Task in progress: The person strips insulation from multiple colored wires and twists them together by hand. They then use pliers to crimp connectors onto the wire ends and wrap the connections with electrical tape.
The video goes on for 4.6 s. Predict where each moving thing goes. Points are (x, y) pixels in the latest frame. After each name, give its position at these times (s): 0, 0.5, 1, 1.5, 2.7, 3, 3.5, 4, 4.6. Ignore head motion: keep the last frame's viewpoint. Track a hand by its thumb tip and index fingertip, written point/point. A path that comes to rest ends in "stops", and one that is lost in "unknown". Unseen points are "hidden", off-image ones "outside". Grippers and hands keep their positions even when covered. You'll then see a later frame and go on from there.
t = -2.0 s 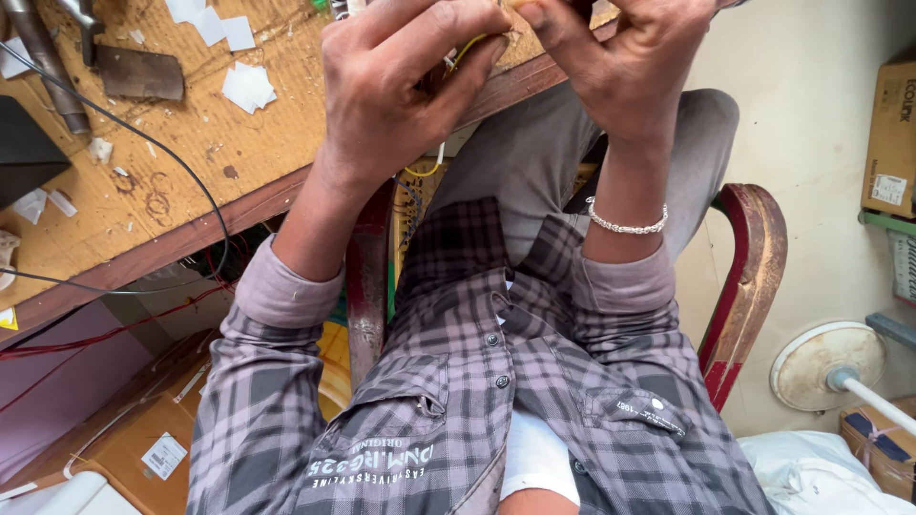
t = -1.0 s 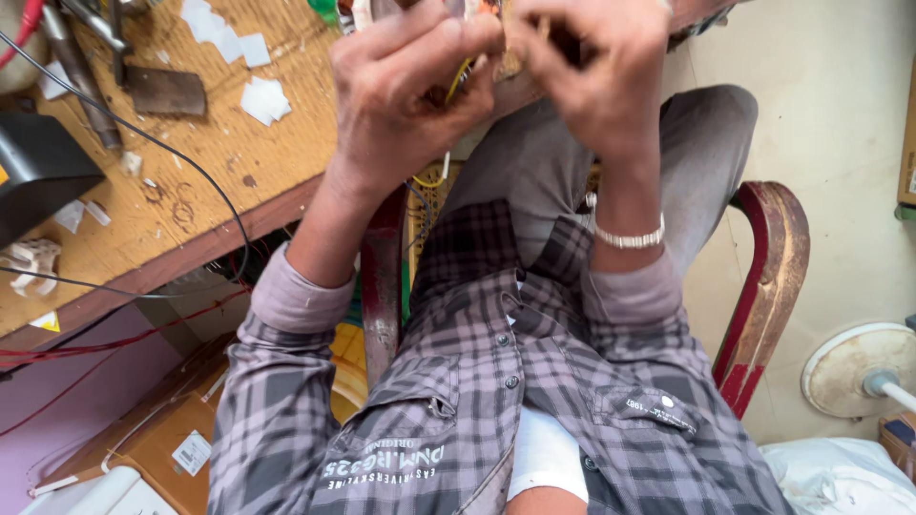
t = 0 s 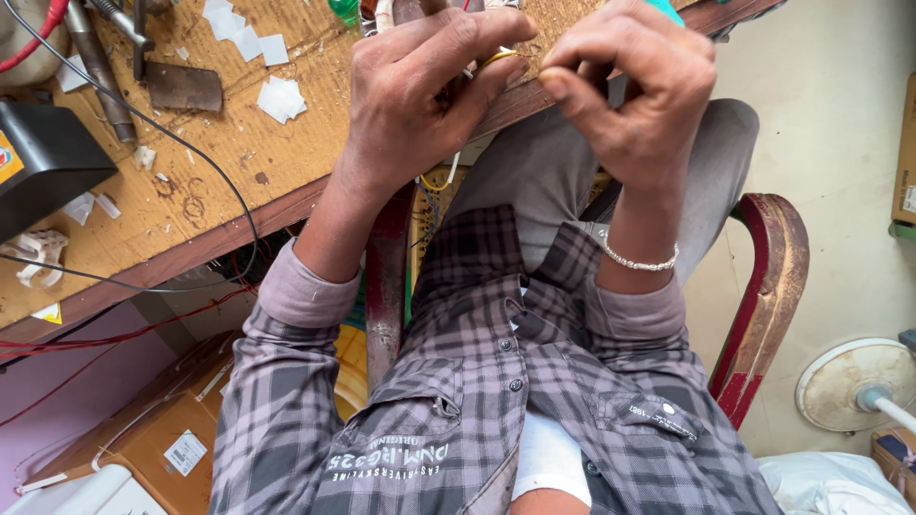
copper-wound fan motor stator: (437, 7) (437, 7) (437, 7) (437, 7) (437, 7) (437, 7) (419, 34) (404, 56) (407, 42)
yellow lead wire: (479, 69) (475, 65) (472, 82) (476, 88) (428, 181) (387, 95) stops
blue lead wire: hidden hidden hidden hidden hidden hidden hidden (494, 266) (527, 257)
left hand: (512, 60)/(516, 29) (507, 53)/(509, 25) (508, 55)/(505, 34) (509, 58)/(502, 40) (502, 45)/(488, 15) (466, 86)/(429, 39) unknown
right hand: (538, 63)/(556, 60) (544, 14)/(584, 3) (530, 28)/(533, 17) (506, 48)/(522, 42) (519, 45)/(542, 41) (632, 97)/(568, 80) (417, 207)/(406, 186) (464, 225)/(450, 237) (512, 215)/(495, 230)

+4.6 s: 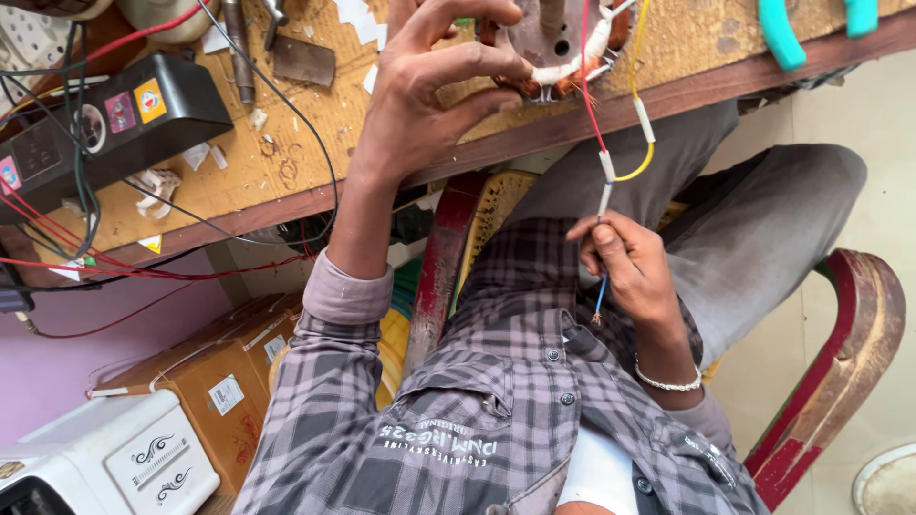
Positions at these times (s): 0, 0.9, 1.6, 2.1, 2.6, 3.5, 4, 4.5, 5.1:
copper-wound fan motor stator: (555, 36) (582, 32) stops
blue lead wire: (603, 272) (556, 218) (530, 216) (600, 189) (598, 201) (544, 132) (608, 80) hidden hidden
left hand: (519, 101)/(521, 68) (596, 137)/(599, 81) (461, 86)/(442, 54) (618, 208)/(615, 183) (617, 212)/(617, 196) (516, 141)/(524, 117) (613, 103)/(672, 75) (643, 108)/(679, 80) (662, 94)/(665, 70)
right hand: (598, 227)/(574, 238) (564, 228)/(566, 208) (593, 222)/(592, 205) (635, 198)/(640, 187) (648, 228)/(660, 230) (650, 86)/(667, 84) (701, 144)/(700, 149) (728, 126)/(713, 139) (653, 90)/(676, 83)

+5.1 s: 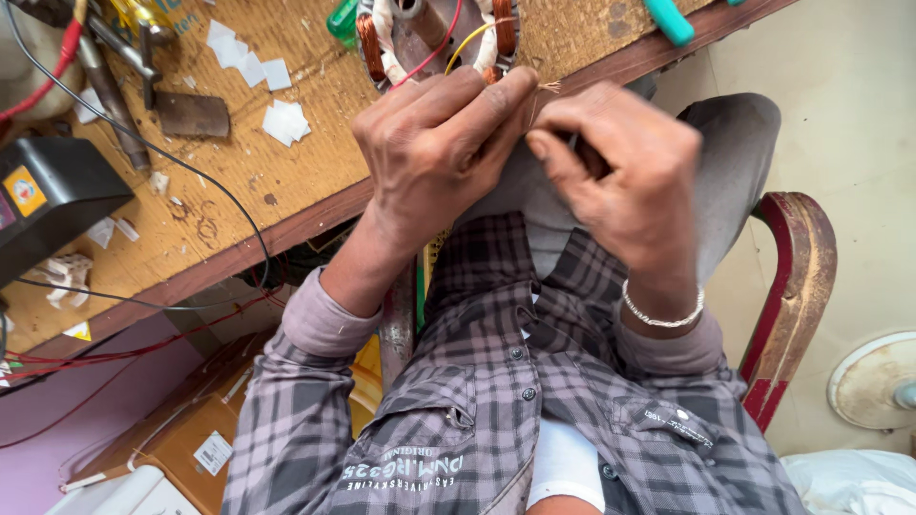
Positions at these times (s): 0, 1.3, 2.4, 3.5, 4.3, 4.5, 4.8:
left hand: (532, 92)/(523, 71) (528, 89)/(522, 69) (516, 96)/(520, 76) (515, 88)/(518, 70) (525, 94)/(522, 79) (515, 92)/(511, 77) (505, 87)/(504, 71)
right hand: (515, 94)/(536, 82) (523, 94)/(536, 81) (545, 63)/(557, 54) (528, 53)/(552, 70) (546, 63)/(559, 52) (532, 100)/(540, 92) (522, 70)/(524, 59)

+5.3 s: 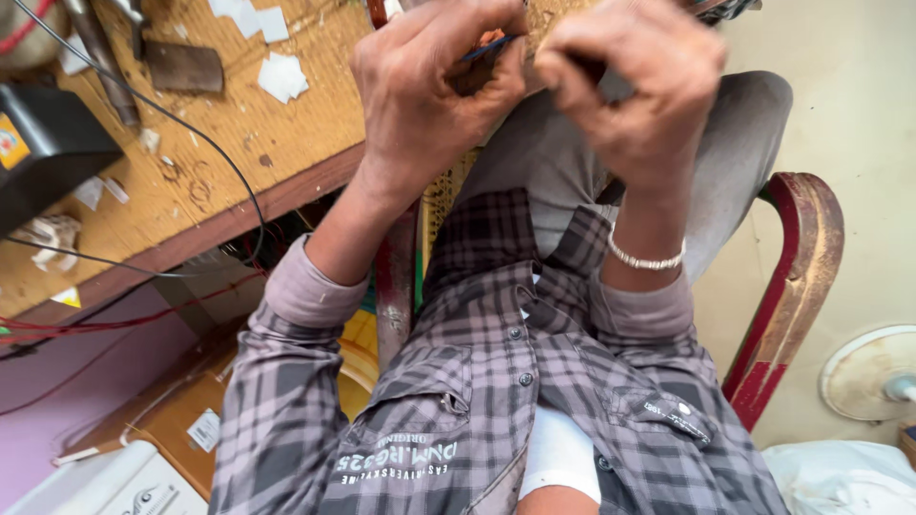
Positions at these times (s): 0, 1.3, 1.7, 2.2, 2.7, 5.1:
blue lead wire: (487, 50) (492, 64) (488, 74) hidden hidden (463, 143)
left hand: (514, 37)/(506, 17) (522, 49)/(512, 42) (523, 59)/(505, 56) (508, 55)/(490, 52) (493, 66)/(477, 68) (544, 214)/(556, 164)
right hand: (535, 39)/(544, 29) (549, 24)/(559, 19) (541, 36)/(547, 25) (531, 40)/(533, 29) (533, 53)/(541, 46) unknown

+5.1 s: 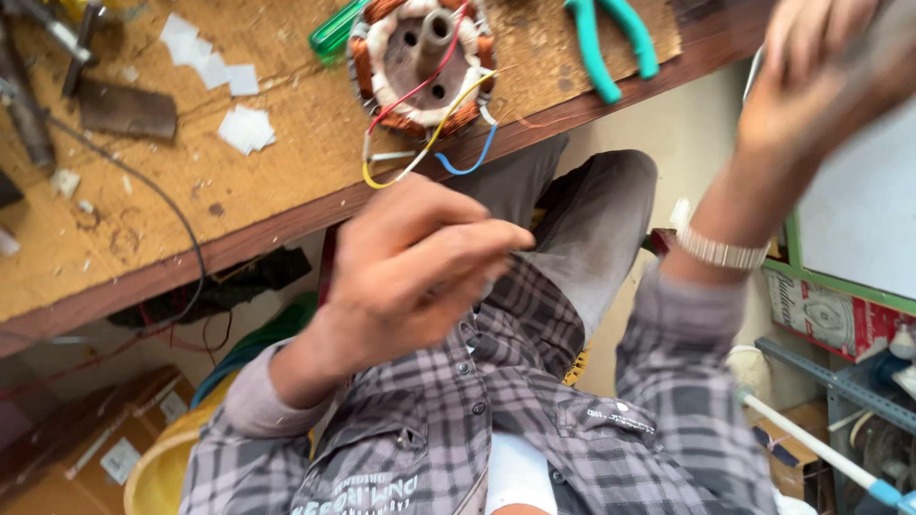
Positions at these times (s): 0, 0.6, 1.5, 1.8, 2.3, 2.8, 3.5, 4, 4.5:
yellow lead wire: (429, 140) (429, 140) (429, 140) (429, 140) (429, 140) (429, 140) (443, 114) hidden hidden
steel scissors: hidden (562, 281) (534, 275) (482, 223) (489, 217) (463, 210) (525, 215) (466, 167) (469, 165)
left hand: (496, 257)/(511, 217) (568, 342)/(543, 219) (552, 277)/(547, 234) (452, 159)/(457, 117) (444, 128)/(437, 88) (453, 152)/(469, 136) (468, 148)/(470, 132) (450, 115)/(448, 96) (455, 124)/(451, 113)

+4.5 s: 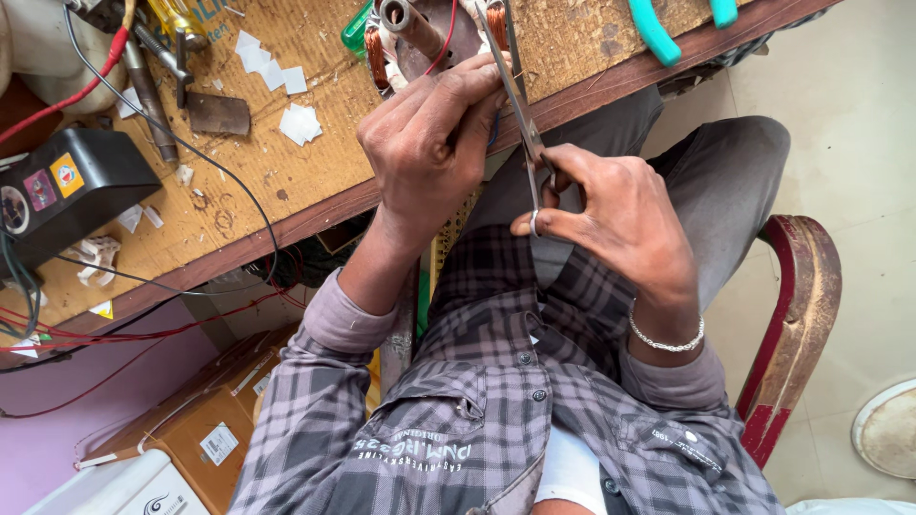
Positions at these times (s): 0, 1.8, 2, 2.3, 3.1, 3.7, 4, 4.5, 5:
copper-wound fan motor stator: (437, 40) (429, 57) (423, 57) (437, 47) stops
steel scissors: (527, 129) (803, 129) (714, 156) (591, 171) (553, 115) (647, 107) outside outside outside
left hand: (502, 82)/(495, 69) (405, 38)/(395, 36) (427, 70)/(404, 47) (508, 44)/outside (499, 54)/(494, 32) (488, 52)/(475, 34) (398, 105)/(370, 86) (315, 140)/(297, 127) (255, 149)/(238, 128)
right hand: (513, 231)/(539, 166) (676, 212)/(679, 166) (617, 236)/(621, 193) (560, 251)/(566, 185) (545, 198)/(570, 135) (608, 164)/(620, 116) (619, 74)/(628, 5) (467, 191)/(463, 157) (258, 148)/(197, 79)

